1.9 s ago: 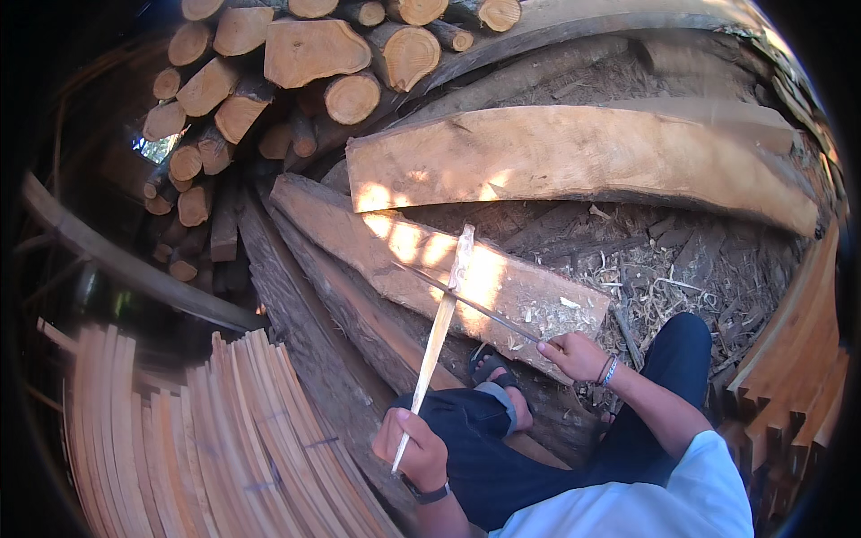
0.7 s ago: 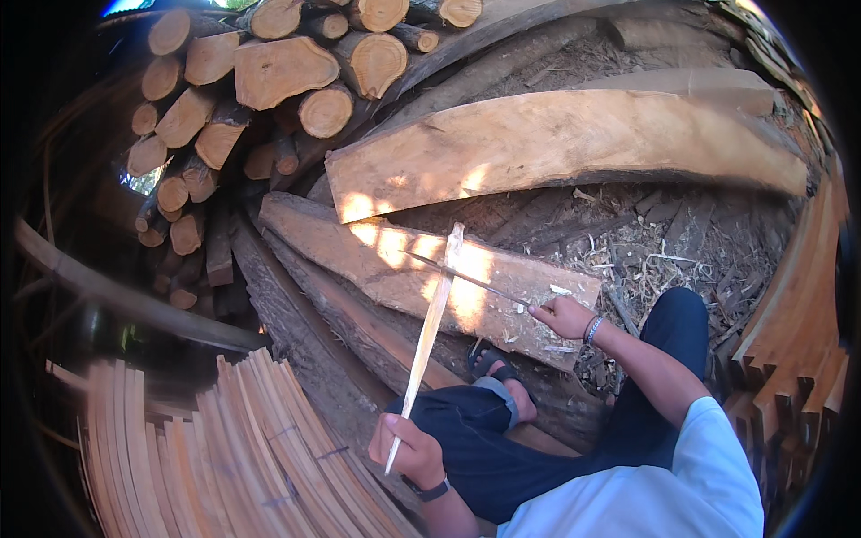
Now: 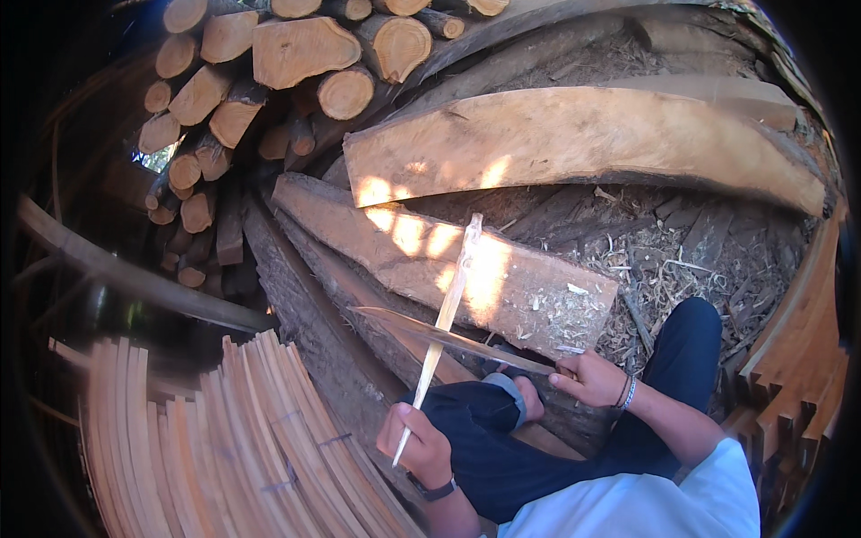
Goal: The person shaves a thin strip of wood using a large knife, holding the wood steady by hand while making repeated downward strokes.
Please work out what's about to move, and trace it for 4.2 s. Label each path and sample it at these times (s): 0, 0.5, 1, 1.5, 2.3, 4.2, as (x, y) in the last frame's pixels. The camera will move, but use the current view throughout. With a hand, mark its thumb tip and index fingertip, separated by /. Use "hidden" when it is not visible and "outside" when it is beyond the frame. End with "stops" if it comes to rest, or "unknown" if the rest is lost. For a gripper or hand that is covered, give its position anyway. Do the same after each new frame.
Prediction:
large knife: (468, 344) (472, 355) (448, 389) (432, 395) (437, 388) (455, 389)
right hand: (552, 373)/(569, 377) (553, 407)/(570, 409) (549, 427)/(561, 430) (536, 439)/(553, 441) (537, 444)/(555, 443) (550, 444)/(567, 441)

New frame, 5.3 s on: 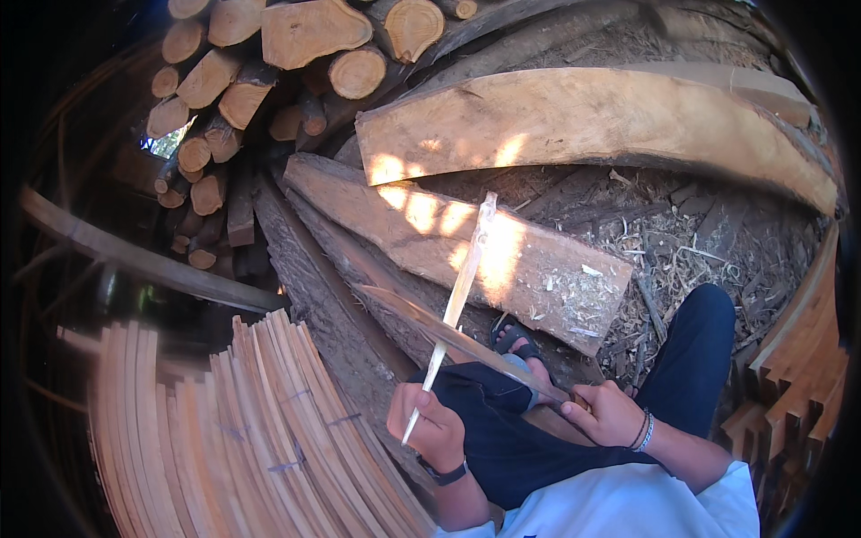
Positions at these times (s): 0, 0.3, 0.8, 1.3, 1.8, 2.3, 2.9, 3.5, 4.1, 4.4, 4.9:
large knife: (474, 350) (463, 357) (462, 360) (457, 368) (453, 371) (458, 366) (464, 354) (468, 342) (489, 314) (495, 310) (516, 292)
left hand: (414, 384)/(426, 401) (418, 381)/(427, 399) (417, 382)/(425, 399) (418, 380)/(425, 394) (418, 382)/(425, 399) (416, 388)/(425, 402) (408, 392)/(423, 410) (401, 396)/(421, 414) (401, 399)/(421, 415) (396, 409)/(420, 419) (395, 419)/(419, 424)
right hand: (563, 411)/(579, 415) (561, 418)/(576, 417) (559, 421)/(575, 419) (557, 417)/(574, 418) (556, 418)/(572, 419) (557, 419)/(575, 422) (562, 409)/(580, 413) (562, 386)/(583, 392) (567, 361)/(584, 367) (566, 354)/(584, 361) (571, 337)/(589, 349)

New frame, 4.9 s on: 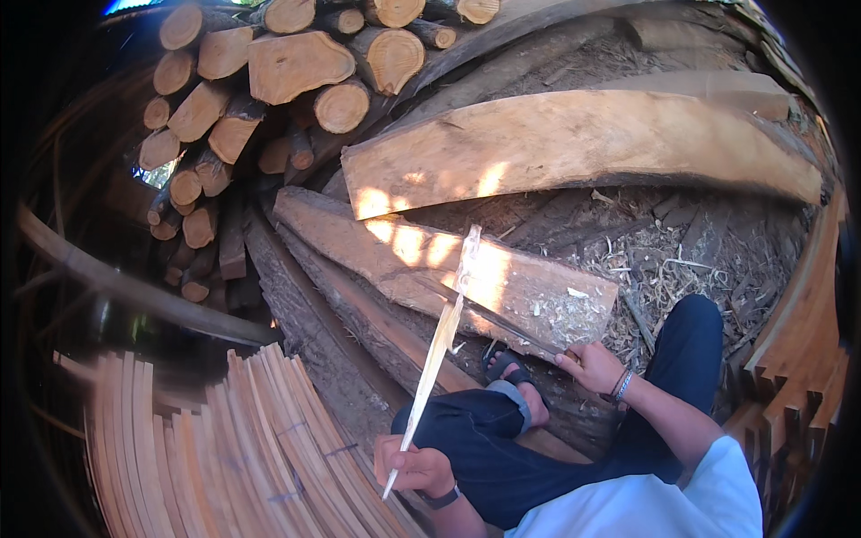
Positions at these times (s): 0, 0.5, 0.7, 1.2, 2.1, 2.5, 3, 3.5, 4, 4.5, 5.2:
thin tapered wood strip: (439, 346) (437, 338) (439, 335) (448, 336) (455, 334) (460, 331) (435, 308) (406, 269) (588, 261) (593, 300) (673, 344)
large knife: (500, 321) (494, 333) (464, 369) (450, 389) (460, 387) (472, 377) (504, 306) (635, 216) (715, 243) (700, 247) (655, 224)
left hand: (387, 449)/(411, 453) (385, 437)/(411, 447) (393, 429)/(415, 442) (423, 418)/(426, 433) (443, 416)/(433, 427) (459, 415)/(444, 425) (379, 381)/(376, 357) (119, 74)/(265, 119) (508, 164)/(533, 211) (554, 209)/(562, 252) (704, 342)/(664, 315)
right hand: (557, 361)/(576, 370) (560, 377)/(577, 382) (550, 404)/(569, 406) (552, 419)/(566, 419) (560, 428)/(570, 429) (565, 417)/(582, 424) (585, 376)/(592, 393) (666, 298)/(654, 328) (724, 322)/(702, 348) (711, 324)/(689, 355) (653, 345)/(668, 341)

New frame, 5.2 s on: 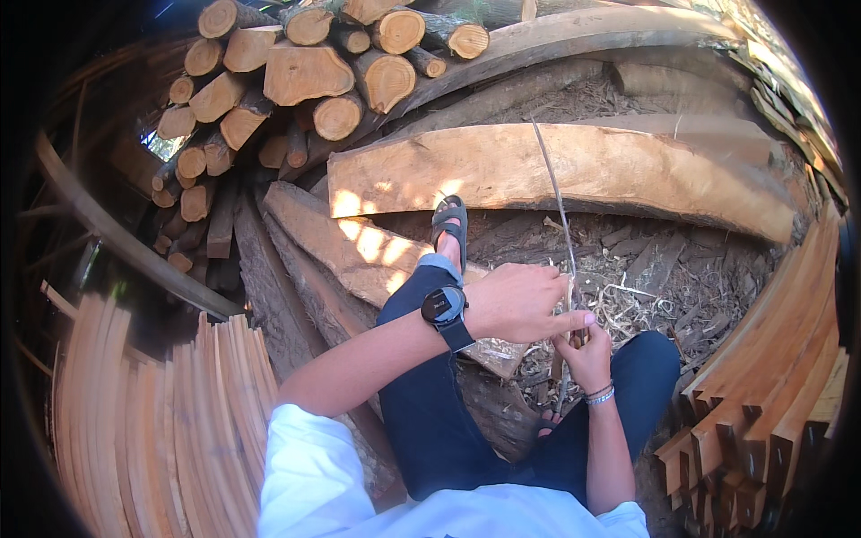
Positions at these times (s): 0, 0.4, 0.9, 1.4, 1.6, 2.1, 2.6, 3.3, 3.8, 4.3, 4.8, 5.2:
thin tapered wood strip: (566, 330) (590, 330) (588, 325) (626, 313) (631, 311) (619, 310) (614, 308) (600, 311) (566, 320) (552, 310) (426, 233) (367, 241)
large knife: (564, 229) (579, 229) (574, 225) (648, 246) (659, 245) (646, 249) (639, 249) (621, 245) (578, 245) (583, 251) (610, 259) (602, 267)
left hand: (579, 317)/(550, 296) (433, 340)/(421, 304) (422, 257)/(417, 230) (511, 370)/(508, 350) (512, 359)/(506, 337) (511, 348)/(501, 330) (506, 344)/(500, 324) (538, 320)/(536, 278) (567, 296)/(576, 285) (542, 261)/(545, 253) (346, 182)/(350, 173) (276, 221)/(275, 210)
right hand: (555, 335)/(574, 336) (574, 334)/(594, 341) (583, 332)/(597, 333) (615, 311)/(620, 319) (620, 307)/(625, 317) (612, 305)/(618, 316) (605, 307)/(613, 319) (588, 319)/(598, 326) (557, 329)/(570, 329) (559, 329)/(571, 327) (578, 328)/(588, 334) (577, 341)/(589, 346)

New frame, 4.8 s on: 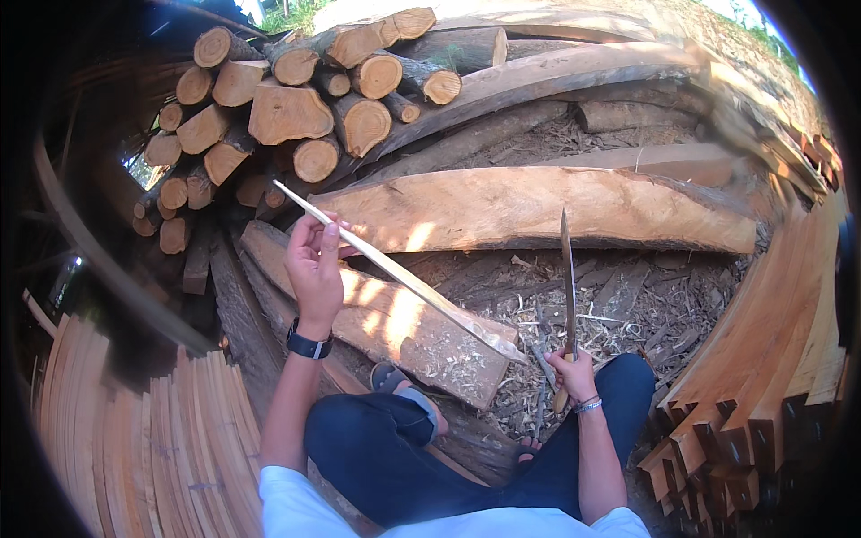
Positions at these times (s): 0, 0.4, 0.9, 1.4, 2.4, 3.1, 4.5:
thin tapered wood strip: (401, 274) (346, 282) (341, 232) (399, 227) (465, 270) (521, 248) (520, 267)
large knife: (569, 289) (562, 297) (520, 296) (488, 239) (521, 198) (517, 263) (525, 275)
left hand: (329, 227)/(332, 219) (263, 261)/(261, 251) (216, 224)/(218, 217) (337, 259)/(332, 252) (410, 321)/(439, 335) (481, 312)/(480, 331) (489, 316)/(485, 336)
right hand: (543, 355)/(554, 359) (544, 367)/(556, 372) (512, 370)/(527, 374) (485, 290)/(484, 313) (490, 243)/(497, 251) (565, 306)/(587, 310) (564, 314)/(589, 321)

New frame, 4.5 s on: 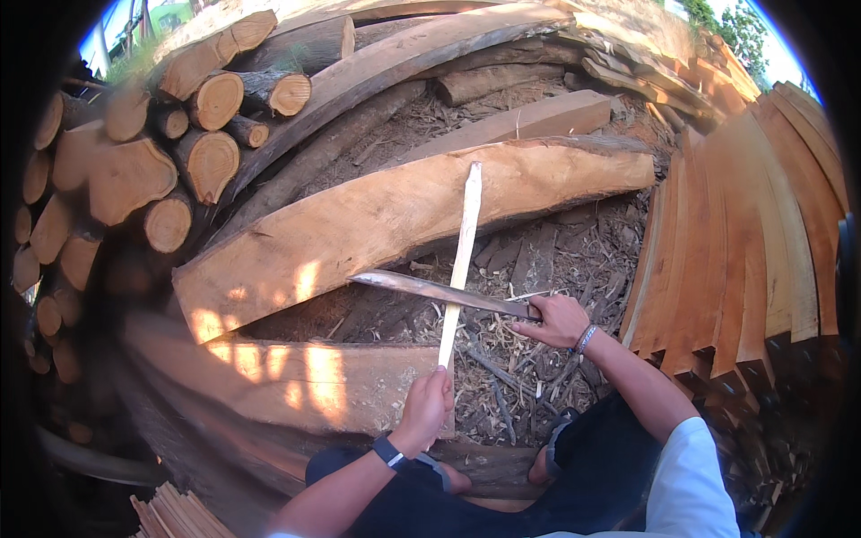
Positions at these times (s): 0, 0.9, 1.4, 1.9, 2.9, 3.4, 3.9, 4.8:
large knife: (455, 296) (448, 325) (437, 335) (443, 347) (444, 377) (449, 364) (451, 337) (462, 303)
left hand: (441, 365)/(446, 390) (433, 377)/(438, 399) (446, 385)/(457, 395) (457, 399)/(461, 387) (448, 401)/(455, 392) (438, 402)/(449, 395) (439, 398)/(440, 394) (446, 390)/(443, 398)
right hand: (516, 327)/(542, 321) (517, 333)/(540, 331) (519, 349)/(546, 345) (527, 362)/(553, 354) (532, 373)/(560, 364) (538, 371)/(564, 360) (537, 354)/(565, 348) (537, 328)/(562, 329)

